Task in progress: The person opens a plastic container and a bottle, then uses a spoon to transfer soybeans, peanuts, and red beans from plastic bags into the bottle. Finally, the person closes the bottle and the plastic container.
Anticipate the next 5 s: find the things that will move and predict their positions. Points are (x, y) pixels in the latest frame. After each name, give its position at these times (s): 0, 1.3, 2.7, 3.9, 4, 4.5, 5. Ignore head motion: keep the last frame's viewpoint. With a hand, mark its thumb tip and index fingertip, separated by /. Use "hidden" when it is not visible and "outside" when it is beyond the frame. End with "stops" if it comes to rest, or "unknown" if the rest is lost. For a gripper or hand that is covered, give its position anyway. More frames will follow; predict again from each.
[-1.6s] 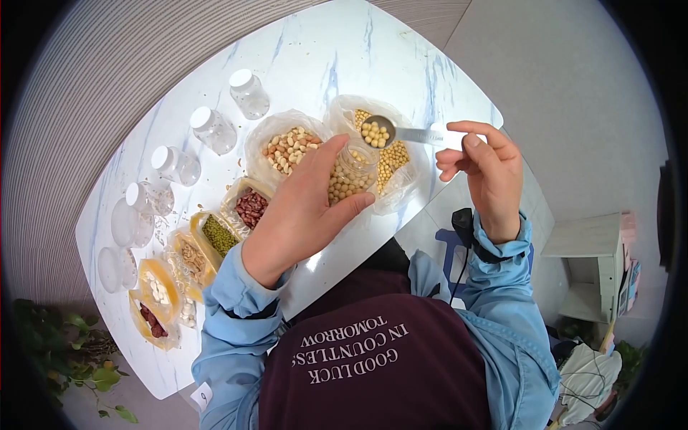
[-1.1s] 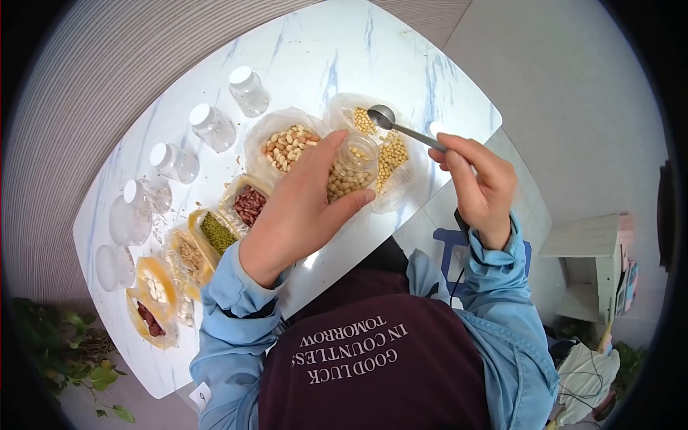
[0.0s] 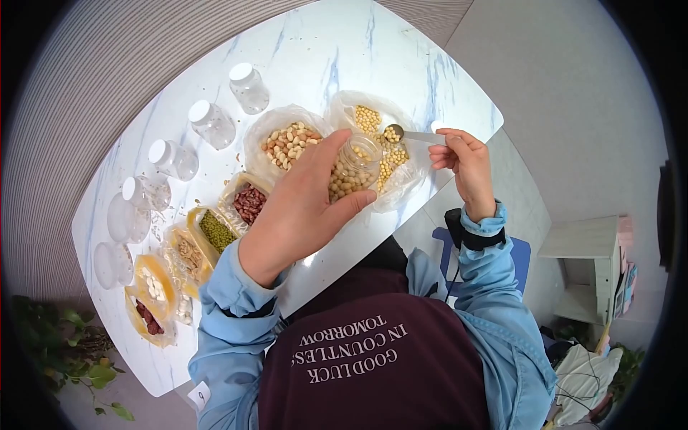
clear plastic bottle with soybeans: (353, 170) (351, 167) hidden (337, 147) (339, 149) (352, 164) (355, 169)
metal measuring spoon: (416, 135) (386, 143) (414, 144) (392, 161) (394, 160) (427, 130) (412, 140)
right hand: (450, 136)/(436, 132) (410, 153)/(402, 142) (467, 152)/(449, 138) (416, 157)/(404, 153) (421, 154)/(407, 152) (464, 133)/(448, 126) (467, 151)/(449, 134)

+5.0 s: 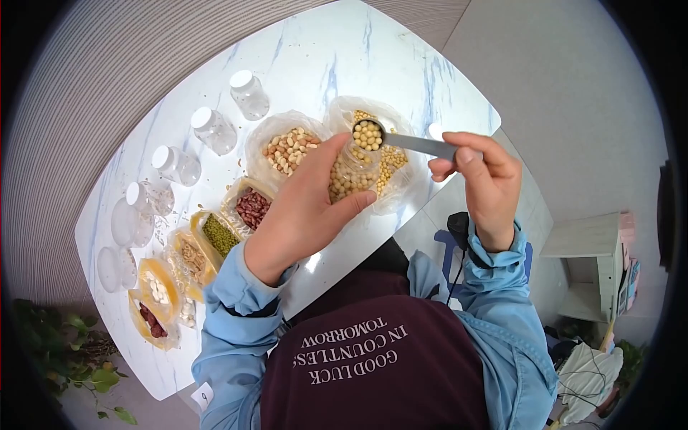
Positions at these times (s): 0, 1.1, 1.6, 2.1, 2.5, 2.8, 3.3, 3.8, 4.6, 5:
clear plastic bottle with soybeans: (353, 172) hidden (351, 169) (353, 174) (353, 172) (348, 167) (347, 167) (349, 169) (352, 170) (339, 159)
metal measuring spoon: (406, 142) (397, 166) (410, 150) (414, 141) (402, 153) (403, 130) (382, 134) (409, 126) (412, 151) (404, 125)
right hand: (461, 151)/(443, 135) (419, 169)/(410, 162) (443, 144)/(430, 142) (469, 140)/(449, 130) (455, 170)/(443, 151) (428, 136)/(421, 126) (405, 139)/(396, 132) (442, 130)/(427, 123) (458, 169)/(446, 149) (437, 128)/(424, 120)

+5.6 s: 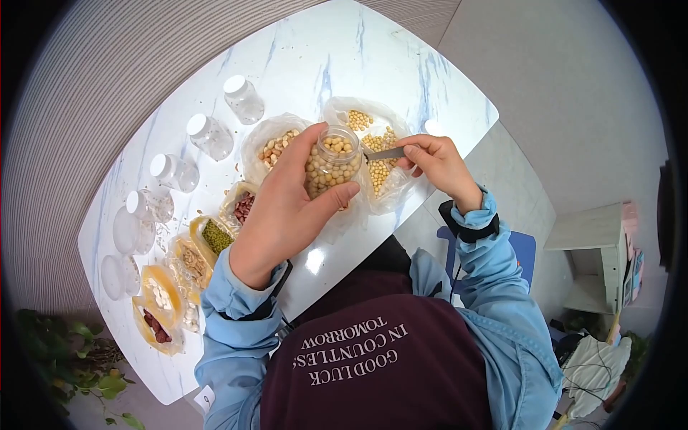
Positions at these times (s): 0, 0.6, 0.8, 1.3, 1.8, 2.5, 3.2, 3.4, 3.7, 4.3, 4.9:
clear plastic bottle with soybeans: (333, 162) (342, 169) (343, 171) (346, 170) (309, 143) (304, 139) (355, 182) (359, 172) (371, 195) (395, 303) (403, 256)
white bottle cap: (431, 127) (431, 127) (431, 127) (431, 127) (431, 127) (433, 128) (434, 131) (436, 125) (397, 188) (436, 296) (439, 257)
metal measuring spoon: (385, 154) (417, 122) (408, 129) (399, 135) (390, 147) (377, 173) stops
left hand: (351, 188)/(319, 134) (357, 196)/(331, 141) (357, 197)/(332, 142) (356, 196)/(332, 137) (338, 161)/(291, 103) (336, 164)/(291, 102) (373, 213)/(354, 136) (378, 216)/(357, 135) (380, 237)/(373, 154) (392, 339)/(421, 273) (404, 309)/(406, 220)
right hand: (407, 147)/(395, 145) (460, 122)/(442, 115) (464, 130)/(443, 120) (459, 139)/(437, 125) (418, 150)/(408, 141) (437, 141)/(435, 129) (432, 140)/(425, 120) (436, 143)/(434, 108) (413, 213)/(396, 167) (458, 316)/(434, 290) (443, 289)/(421, 239)

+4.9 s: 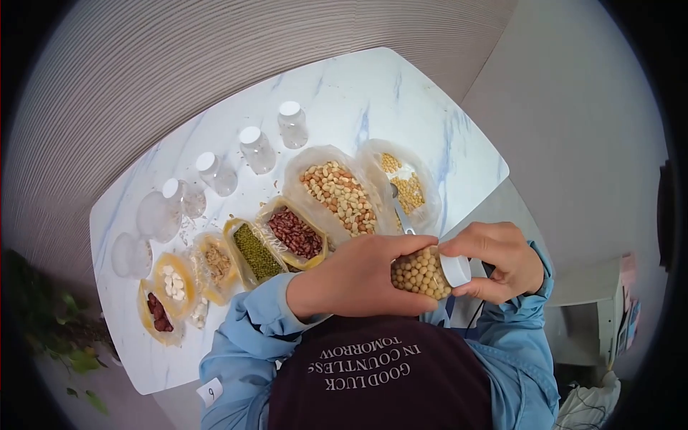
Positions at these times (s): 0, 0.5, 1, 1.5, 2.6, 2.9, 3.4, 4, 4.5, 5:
clear plastic bottle with soybeans: (423, 273) (443, 262) (355, 101) (324, 114) stops
white bottle cap: (455, 268) (483, 255) (369, 80) (324, 95) stops
clear plastic bottle: (292, 127) (292, 127) (292, 127) (292, 127) (335, 305) (359, 341) (377, 373) (341, 284) (293, 230) (299, 244)
white bottle cap: (289, 109) (289, 109) (289, 109) (289, 109) (362, 305) (378, 346) (404, 368) (461, 181) (449, 186) (449, 186)
left hand: (424, 310)/(429, 242) (443, 304)/(443, 222) (443, 323)/(456, 262) (300, 332)/(275, 304) (339, 331)/(290, 299) (370, 356)/(354, 322) (393, 398)/(391, 345) (372, 311)/(348, 240) (345, 236)/(288, 187) (351, 258)/(295, 189)
right hand: (456, 294)/(444, 250) (481, 280)/(473, 228) (366, 93)/(364, 71) (318, 106)/(321, 89) (360, 321)/(340, 290) (365, 359)/(366, 332) (409, 380)/(401, 368) (458, 191)/(461, 166) (441, 212)/(444, 205) (405, 235)/(419, 236)

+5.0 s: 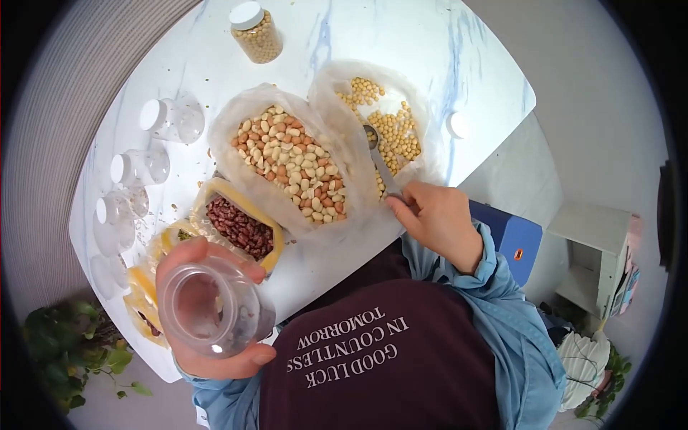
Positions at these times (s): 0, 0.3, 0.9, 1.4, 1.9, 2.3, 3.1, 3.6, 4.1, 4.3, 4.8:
metal measuring spoon: (380, 163) (392, 152) (342, 173) (325, 165) (354, 134) (364, 125) (278, 242) (301, 147) (326, 146) (339, 123) (324, 118)
clear plastic bottle: (217, 307) (202, 329) (198, 304) (213, 261) (224, 246) (246, 241) (251, 236) (221, 237) (222, 234) (224, 234) (238, 237)
left hand: (277, 352)/(185, 230) (268, 368)/(158, 248) (238, 340)/(146, 255) (237, 293)/(168, 237) (244, 285)/(180, 221) (261, 286)/(205, 220) (270, 287)/(205, 220) (241, 285)/(175, 224) (238, 282)/(178, 221) (240, 282)/(182, 221) (257, 285)/(197, 217)
right hand: (391, 204)/(412, 204) (416, 178)/(419, 174) (377, 192)/(375, 180) (346, 175)/(341, 164) (392, 119)/(376, 125) (426, 110)/(400, 110) (340, 287)/(316, 268) (336, 165)/(323, 148) (344, 132)/(338, 135) (370, 103)/(356, 114) (389, 95)/(352, 104)

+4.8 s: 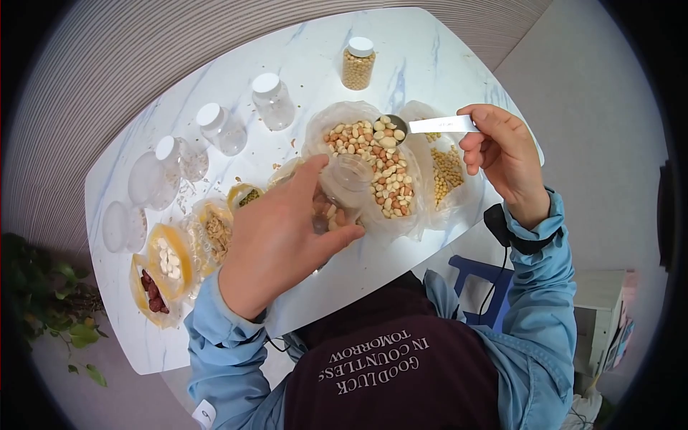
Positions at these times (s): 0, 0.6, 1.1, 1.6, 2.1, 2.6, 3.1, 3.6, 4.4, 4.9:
metal measuring spoon: (428, 126) (397, 156) (377, 141) (402, 148) (421, 118) (389, 160) (382, 126) (394, 145) (405, 131) (392, 129)
clear plastic bottle: (340, 196) (340, 190) (328, 182) (330, 184) (334, 190) (336, 187) (323, 179) (322, 179) (335, 187) (330, 183)
left hand: (356, 235)/(321, 160) (352, 228)/(316, 155) (347, 220)/(306, 148) (346, 222)/(311, 150) (350, 228)/(315, 152) (353, 227)/(312, 152) (335, 221)/(299, 145) (335, 221)/(299, 146) (347, 227)/(312, 150) (345, 224)/(307, 150)
right hand: (480, 112)/(458, 114) (458, 168)/(444, 149) (409, 144)/(399, 137) (433, 127)/(422, 135) (478, 105)/(454, 105) (458, 175)/(441, 154) (413, 137)/(404, 127) (422, 129)/(412, 134) (471, 112)/(443, 111) (443, 145)/(432, 126)

